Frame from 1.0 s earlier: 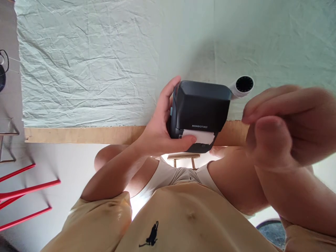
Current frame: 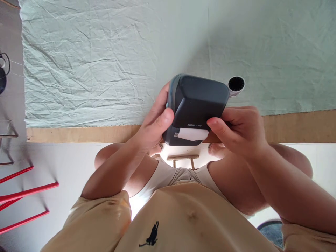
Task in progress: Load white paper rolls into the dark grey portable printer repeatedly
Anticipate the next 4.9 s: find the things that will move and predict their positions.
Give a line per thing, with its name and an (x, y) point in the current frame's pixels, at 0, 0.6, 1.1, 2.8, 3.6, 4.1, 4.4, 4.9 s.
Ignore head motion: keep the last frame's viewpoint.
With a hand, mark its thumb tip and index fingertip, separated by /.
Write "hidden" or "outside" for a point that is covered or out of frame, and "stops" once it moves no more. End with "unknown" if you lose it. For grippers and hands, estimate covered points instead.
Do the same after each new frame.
dark grey portable printer: (196, 110) (193, 107) (195, 105) (196, 99) stops
thick white paper roll: (193, 134) (186, 130) (195, 118) hidden (284, 74) stops
thin white paper roll with wide black core: (235, 87) (235, 87) (235, 87) (235, 87) (233, 87) (232, 96) (222, 97) (201, 99)
left hand: (162, 92)/(184, 89) (157, 59)/(186, 83) (170, 101)/(185, 103) (173, 106)/(186, 107) (165, 103)/(186, 103) (165, 104)/(184, 103) (161, 103)/(184, 102) (174, 111)/(189, 104)
right hand: (197, 117)/(232, 133) (194, 129)/(216, 135) (240, 126)/(216, 130) unknown

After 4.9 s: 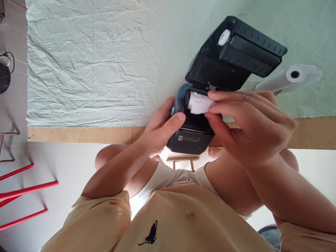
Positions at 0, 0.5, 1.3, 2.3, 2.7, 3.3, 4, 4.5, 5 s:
dark grey portable printer: (198, 103) (198, 104) (198, 104) (196, 104) (197, 116) (194, 118) (194, 112) (194, 111) (197, 100)
thin white paper roll with wide black core: (202, 103) (199, 110) (197, 119) (195, 121) (193, 135) (187, 139) (188, 134) (186, 133) (194, 116)
left hand: (175, 115)/(190, 107) (180, 116)/(193, 110) (173, 105)/(186, 90) (187, 133)/(178, 82) (187, 134)/(179, 82) (185, 122)/(180, 85) (156, 93)/(182, 101) (158, 87)/(182, 110) (167, 97)/(185, 103)
right hand: (209, 105)/(204, 117) (206, 109)/(196, 111) (201, 131)/(192, 145) (230, 124)/(282, 48) (224, 132)/(237, 77) (193, 128)/(197, 94) (202, 126)/(209, 76) (193, 130)/(209, 89) (214, 121)/(225, 112)

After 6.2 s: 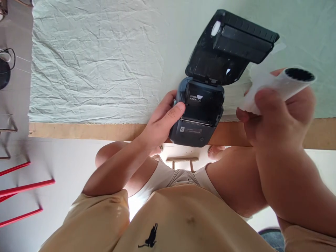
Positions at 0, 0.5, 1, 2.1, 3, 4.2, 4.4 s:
dark grey portable printer: (201, 98) (200, 98) (201, 98) (201, 99) (202, 99) (202, 99) (202, 110)
thick white paper roll: (284, 78) (284, 78) (284, 78) (262, 90) (225, 107) (201, 118) (200, 123)
thin white paper roll with wide black core: (278, 87) (232, 91) stops
left hand: (183, 93)/(192, 99) (176, 94)/(189, 98) (176, 96)/(189, 97) (174, 95)/(190, 103) (179, 100)/(192, 104) (193, 128)/(186, 80) (197, 129)/(186, 81)
right hand: (247, 87)/(251, 89) (223, 103)/(224, 83) (258, 92)/(283, 62) (244, 104)/(256, 73) (220, 114)/(217, 114) (231, 112)/(247, 68) unknown

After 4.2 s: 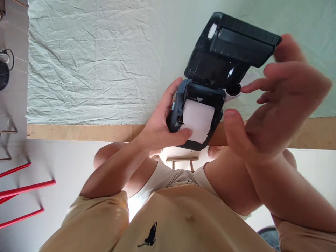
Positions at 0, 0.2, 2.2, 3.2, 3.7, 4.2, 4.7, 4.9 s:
dark grey portable printer: (200, 99) (200, 110) (199, 97) (201, 98) (200, 98) stops
thick white paper roll: (198, 119) (197, 125) (198, 114) hidden (301, 78) (283, 76) stops
thin white paper roll with wide black core: (232, 91) (232, 91) (232, 91) (232, 91) (232, 91) (232, 91) (231, 99) (234, 96)
left hand: (191, 129)/(184, 79) (195, 130)/(184, 80) (158, 95)/(190, 102) (176, 99)/(194, 108) (185, 96)/(187, 108) (180, 92)/(187, 108) (172, 95)/(189, 105) (173, 96)/(188, 106)

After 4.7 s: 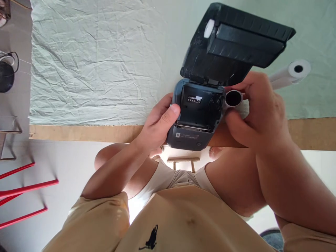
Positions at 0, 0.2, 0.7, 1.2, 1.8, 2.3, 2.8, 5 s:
dark grey portable printer: (199, 98) (199, 98) (199, 98) (199, 98) (199, 98) (198, 99) (197, 100) (198, 110)
thin white paper roll with wide black core: (232, 99) (235, 96) (237, 99) (239, 94) (274, 81) (208, 106) (195, 116) (189, 132)
left hand: (172, 96)/(190, 105) (173, 97)/(189, 106) (168, 95)/(189, 107) (170, 95)/(189, 107) (187, 107)/(189, 103) (184, 118)/(193, 107) (183, 123)/(189, 95) (150, 81)/(178, 111)
right hand: (224, 114)/(216, 94) (223, 106)/(220, 88) (223, 108)/(220, 86) (227, 106)/(222, 82) (209, 111)/(234, 67) (207, 106)/(204, 112) (193, 134)/(193, 130) (196, 129)/(214, 74)

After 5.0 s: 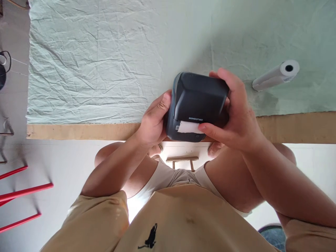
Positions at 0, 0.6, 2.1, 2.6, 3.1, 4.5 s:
dark grey portable printer: (198, 106) (199, 92) (197, 91) (199, 91) hidden (199, 94)
thick white paper roll: (277, 75) (277, 75) (277, 75) (276, 76) (261, 77) (199, 112)
thin white paper roll with wide black core: (190, 127) (198, 110) (229, 92) (231, 95) stops
left hand: (153, 79)/(179, 108) (170, 89)/(189, 104) (181, 80)/(187, 103) (187, 80)/(188, 103) unknown

